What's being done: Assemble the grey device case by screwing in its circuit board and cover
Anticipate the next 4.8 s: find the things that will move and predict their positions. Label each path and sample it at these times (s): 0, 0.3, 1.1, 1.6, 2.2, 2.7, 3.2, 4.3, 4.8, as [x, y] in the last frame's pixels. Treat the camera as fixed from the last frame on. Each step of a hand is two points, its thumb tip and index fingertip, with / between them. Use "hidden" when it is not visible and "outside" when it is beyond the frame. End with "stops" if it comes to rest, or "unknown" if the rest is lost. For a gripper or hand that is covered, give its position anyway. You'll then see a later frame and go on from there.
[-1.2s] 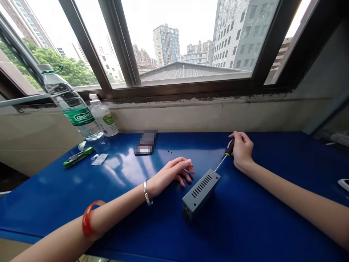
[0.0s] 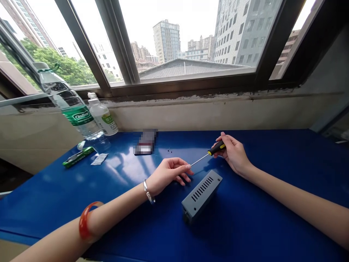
black and yellow screwdriver: [210, 152] [210, 152] [210, 152] [210, 152] [210, 152] [210, 151] [209, 152] [249, 160] [215, 171]
grey vented device case: [202, 196] [202, 196] [202, 196] [202, 196] [202, 196] [202, 196] [202, 196] [195, 187] [192, 183]
small black screw: [190, 166] [190, 166] [190, 166] [191, 166] [190, 165] [189, 164] [189, 165] [213, 205] [197, 214]
left hand: [194, 166]/[190, 170] [196, 171]/[190, 170] [195, 173]/[193, 168] [195, 169]/[192, 170] [193, 167]/[189, 168] [194, 169]/[189, 167] [193, 167]/[188, 169] [212, 227]/[202, 165] [206, 214]/[199, 162]
right hand: [222, 133]/[219, 142] [222, 133]/[219, 142] [220, 133]/[218, 142] [220, 133]/[218, 142] [221, 133]/[218, 142] [223, 133]/[219, 142] [222, 133]/[219, 142] [266, 105]/[252, 123] [199, 122]/[201, 139]

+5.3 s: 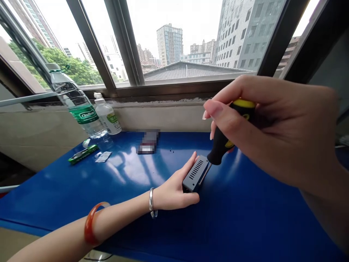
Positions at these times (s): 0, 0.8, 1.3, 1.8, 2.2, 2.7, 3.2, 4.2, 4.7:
black and yellow screwdriver: [217, 152] [205, 150] [200, 152] [201, 150] [202, 150] [200, 152] [191, 152] [199, 149] [199, 149]
grey vented device case: [196, 175] [204, 178] [204, 181] [207, 185] [208, 185] [209, 185] [209, 187] [207, 180] [207, 181]
small black screw: [198, 185] [188, 178] [184, 181] [182, 178] [184, 177] [184, 180] [184, 184] stops
left hand: [198, 197]/[197, 153] [209, 191]/[204, 179] [205, 195]/[203, 185] [211, 196]/[197, 183] [211, 195]/[197, 182] [211, 197]/[198, 183] [212, 202]/[198, 185] [210, 193]/[196, 181] [208, 197]/[199, 180]
right hand: [215, 112]/[218, 130] [204, 116]/[207, 131] [198, 121]/[203, 136] [203, 119]/[204, 133] [204, 119]/[202, 131] [192, 125]/[197, 134] [185, 140]/[174, 111] [186, 128]/[183, 114] [186, 131]/[185, 120]

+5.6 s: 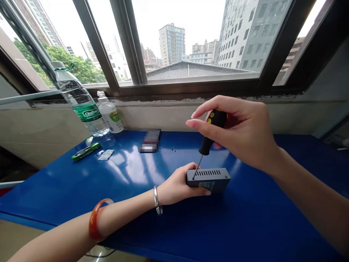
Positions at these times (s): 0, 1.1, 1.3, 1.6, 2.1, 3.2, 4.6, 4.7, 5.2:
black and yellow screwdriver: [206, 147] [195, 145] [194, 149] [191, 146] [186, 160] [229, 109] [197, 125] [201, 123] [200, 129]
grey vented device case: [208, 180] [208, 180] [208, 181] [209, 180] [215, 187] [200, 178] [205, 186] stops
left hand: [211, 196]/[203, 179] [211, 195]/[205, 178] [212, 195]/[206, 176] [211, 196]/[206, 176] [213, 201]/[208, 186] [207, 185]/[205, 168] [174, 144]/[185, 163] [173, 143]/[182, 160] [186, 150]/[184, 161]
right hand: [194, 127]/[194, 121] [190, 137]/[176, 107] [191, 136]/[173, 118] [189, 129]/[173, 114] [176, 145]/[173, 134] [226, 84]/[228, 66] [202, 109]/[208, 111] [208, 104]/[213, 109] [202, 113]/[209, 119]

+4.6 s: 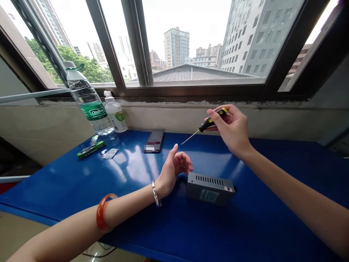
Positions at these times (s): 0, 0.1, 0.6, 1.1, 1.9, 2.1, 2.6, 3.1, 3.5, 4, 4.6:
black and yellow screwdriver: [203, 127] [208, 126] [205, 132] [206, 131] [207, 131] [208, 131] [209, 129] [224, 124] [213, 148] [209, 150] [200, 147]
small black screw: [182, 145] [185, 145] [188, 151] [186, 152] [190, 151] [190, 151] [190, 153] [200, 159] [198, 183] [195, 185] [195, 183]
left hand: [181, 145]/[191, 165] [180, 144]/[188, 161] [192, 152]/[189, 163] [188, 148]/[188, 161] [190, 150]/[190, 163] [191, 150]/[190, 162] [188, 147]/[193, 159] [216, 199]/[216, 179] [219, 199]/[212, 185] stops
right hand: [210, 112]/[215, 114] [215, 107]/[220, 112] [209, 116]/[215, 122] [211, 113]/[216, 118] [211, 113]/[214, 117] [211, 113]/[215, 117] [213, 109]/[217, 113] [231, 94]/[233, 98] [206, 124]/[209, 123] [200, 129]/[204, 126] [205, 129]/[191, 103]

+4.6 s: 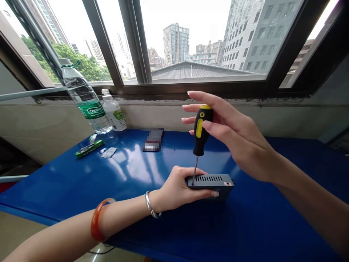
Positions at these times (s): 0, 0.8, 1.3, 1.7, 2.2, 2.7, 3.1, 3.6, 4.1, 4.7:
black and yellow screwdriver: [199, 146] [211, 150] [210, 148] [210, 151] [204, 149] [204, 149] [208, 149] [204, 150] [204, 149] [206, 149]
right hand: [204, 127]/[189, 99] [203, 125]/[197, 116] [202, 126]/[195, 112] [198, 133]/[197, 121] [205, 134]/[187, 106] [194, 139]/[188, 118] [197, 132]/[196, 113] [215, 142]/[191, 96] [200, 142]/[194, 115] [194, 136]/[197, 116]

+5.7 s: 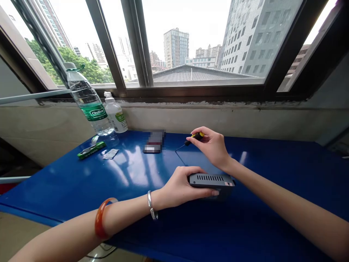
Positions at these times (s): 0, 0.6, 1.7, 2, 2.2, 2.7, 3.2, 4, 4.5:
black and yellow screwdriver: [189, 141] [230, 123] [244, 142] [243, 142] [244, 142] [243, 142] [243, 142] [241, 139] [229, 139]
small black screw: [176, 151] [207, 155] [235, 176] [234, 176] [235, 176] [234, 176] [232, 177] [228, 175] [212, 172]
left hand: [218, 196]/[210, 186] [217, 193]/[209, 184] [218, 188]/[210, 180] [216, 189]/[210, 178] [217, 190]/[213, 174] [219, 190]/[212, 175] [217, 188]/[212, 176] [217, 190]/[212, 174] [212, 179]/[211, 177]
right hand: [188, 139]/[191, 137] [230, 106]/[231, 99] [237, 130]/[231, 121] [235, 131]/[231, 122] [236, 131]/[232, 121] [235, 134]/[230, 123] [236, 133]/[230, 121] [234, 129]/[230, 119] [225, 127]/[224, 114]

